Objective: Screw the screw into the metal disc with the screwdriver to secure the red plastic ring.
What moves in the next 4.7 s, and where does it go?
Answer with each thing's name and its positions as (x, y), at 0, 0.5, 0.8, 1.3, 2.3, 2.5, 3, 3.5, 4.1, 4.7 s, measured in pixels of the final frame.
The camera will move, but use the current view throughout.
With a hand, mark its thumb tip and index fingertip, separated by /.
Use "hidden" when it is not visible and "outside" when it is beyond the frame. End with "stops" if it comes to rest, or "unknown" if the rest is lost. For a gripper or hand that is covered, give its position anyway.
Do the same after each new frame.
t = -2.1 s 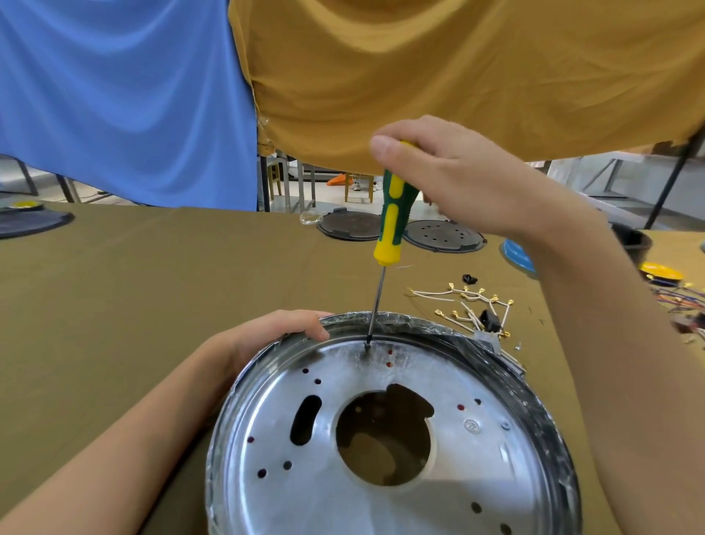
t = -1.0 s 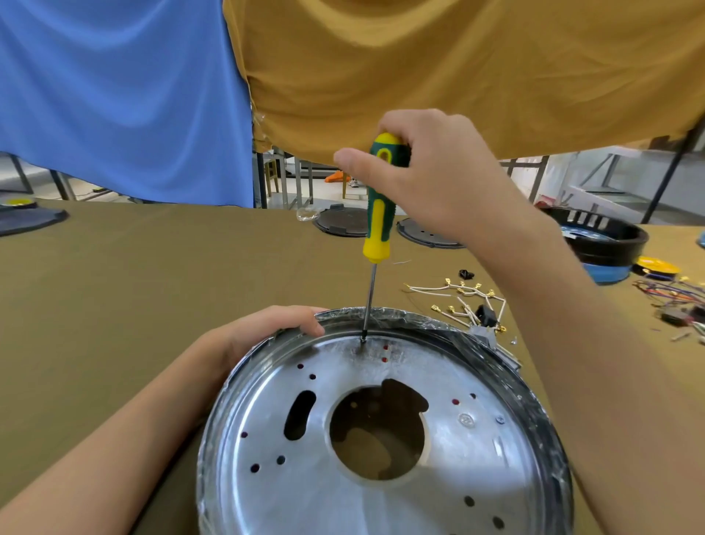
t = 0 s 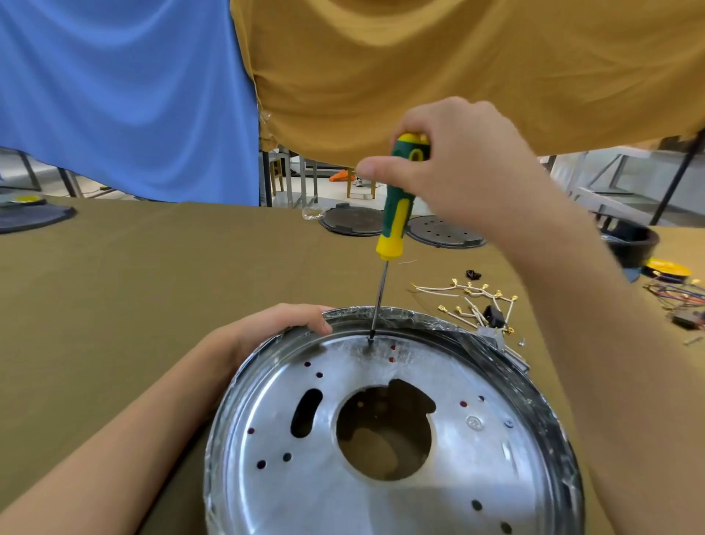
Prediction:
right hand: (357, 161)/(399, 170) (377, 156)/(387, 166) (360, 152)/(372, 165) (345, 154)/(383, 167) (356, 163)/(392, 167) (354, 160)/(362, 149) (349, 164)/(371, 162) (348, 167)/(377, 161) (346, 166)/(389, 163) (357, 164)/(386, 150)

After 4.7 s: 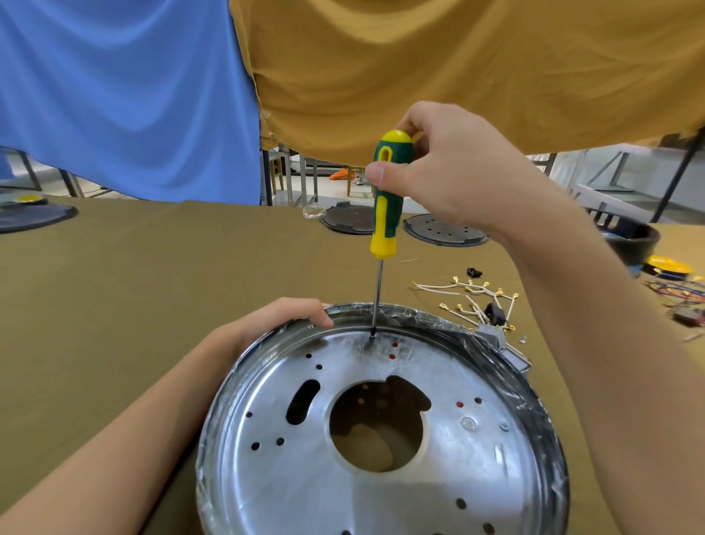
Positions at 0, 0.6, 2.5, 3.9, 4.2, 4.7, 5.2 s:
green and yellow screwdriver: (387, 225) (369, 218) (535, 285) (540, 234) (510, 245) (515, 236) (487, 207)
metal disc with red plastic ring: (378, 429) (380, 423) (346, 337) (378, 374) (376, 376) (392, 381) (338, 379)
small silver screw: (372, 336) (370, 330) (340, 282) (369, 305) (367, 306) (427, 312) (443, 344)
left hand: (331, 328)/(328, 340) (329, 320)/(344, 330) (283, 275)/(309, 277) (317, 282)/(323, 284) (279, 330)/(294, 328) (330, 282)/(331, 304) (284, 276)/(287, 278)
right hand: (359, 162)/(388, 149) (349, 153)/(350, 141) (511, 335)/(524, 318) (481, 270)/(501, 258) (458, 282)/(477, 272) (463, 277)/(484, 263) (432, 266)/(459, 240)

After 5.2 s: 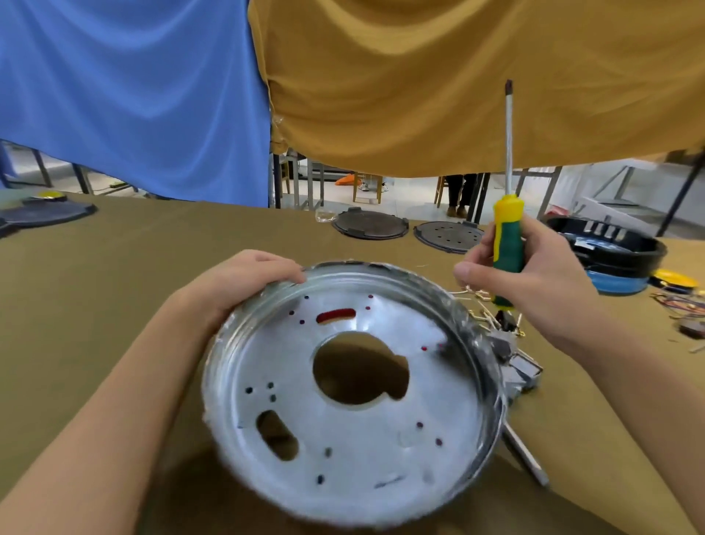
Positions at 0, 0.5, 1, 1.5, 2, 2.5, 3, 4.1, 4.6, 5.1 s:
green and yellow screwdriver: (508, 216) (378, 248) (346, 274) (346, 279) (349, 283) (334, 290) (337, 308) (356, 295) (356, 300) (373, 213)
metal disc with red plastic ring: (356, 377) (388, 413) (390, 411) (391, 411) (392, 412) (390, 410) (391, 411) (389, 412) stops
small silver screw: (459, 346) (476, 380) (475, 380) (476, 380) (476, 379) hidden hidden hidden (474, 380) (475, 379)
left hand: (307, 276)/(309, 279) (325, 319)/(339, 323) (321, 321)/(353, 322) (323, 326)/(339, 331) (324, 325)/(342, 327) (322, 328)/(334, 336) (326, 326)/(329, 332) (323, 326)/(356, 327) (324, 328)/(346, 332) (323, 310)/(357, 312)
right hand: (454, 270)/(479, 246) (370, 312)/(378, 283) (353, 318)/(352, 296) (347, 319)/(351, 302) (348, 320)/(350, 304) (342, 312)/(344, 296) (347, 320)/(345, 309) (359, 317)/(354, 315) (368, 321)/(360, 322) (392, 220)/(393, 201)

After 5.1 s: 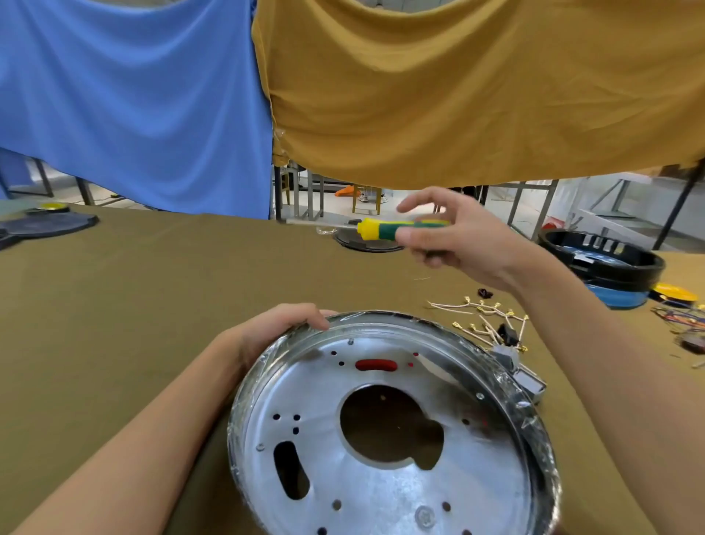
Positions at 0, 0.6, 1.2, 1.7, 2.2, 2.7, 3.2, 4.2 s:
green and yellow screwdriver: (377, 229) (408, 237) (404, 243) (396, 243) (393, 244) (391, 245) (392, 248) (378, 240)
left hand: (326, 325)/(359, 327) (327, 326)/(363, 328) (330, 327)/(362, 329) (331, 326)/(359, 330) (331, 332)/(354, 322) (342, 339)/(352, 342) (354, 339)/(354, 342) (331, 328)/(358, 314)
right hand: (395, 237)/(396, 218) (424, 179)/(437, 183) (408, 180)/(420, 182) (385, 182)/(398, 185) (383, 185)/(397, 182) (380, 190)/(395, 183) (383, 198)/(394, 187) (366, 191)/(369, 176)

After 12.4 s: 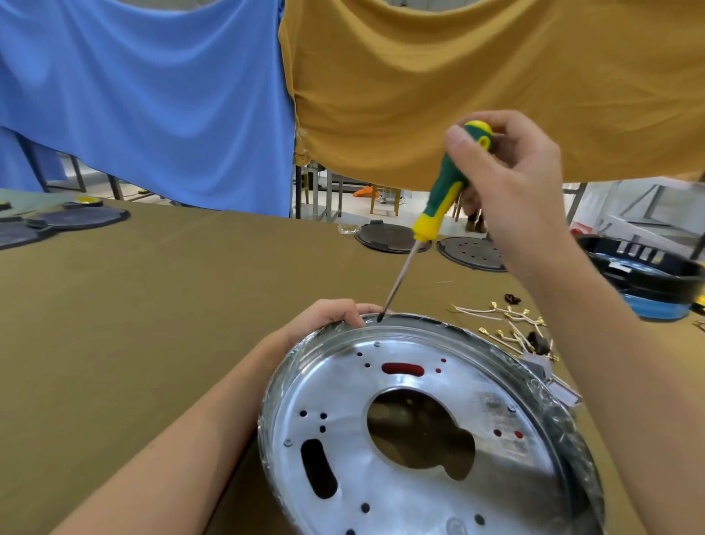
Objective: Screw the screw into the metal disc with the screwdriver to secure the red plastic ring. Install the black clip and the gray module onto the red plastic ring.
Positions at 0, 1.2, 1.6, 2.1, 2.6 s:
green and yellow screwdriver: (433, 216) (597, 358) (611, 374) stops
metal disc with red plastic ring: (418, 434) (395, 425) (384, 353) (398, 278) (395, 318)
small silver screw: (512, 409) (500, 397) hidden hidden hidden
left hand: (361, 330)/(388, 325) (334, 351)/(341, 363) (284, 297)/(292, 313) (290, 279)/(298, 252) (309, 275)/(314, 263)
right hand: (448, 132)/(453, 132) (589, 362)/(603, 353) (603, 352)/(610, 339) (496, 323)/(493, 282) (505, 297)/(491, 308)

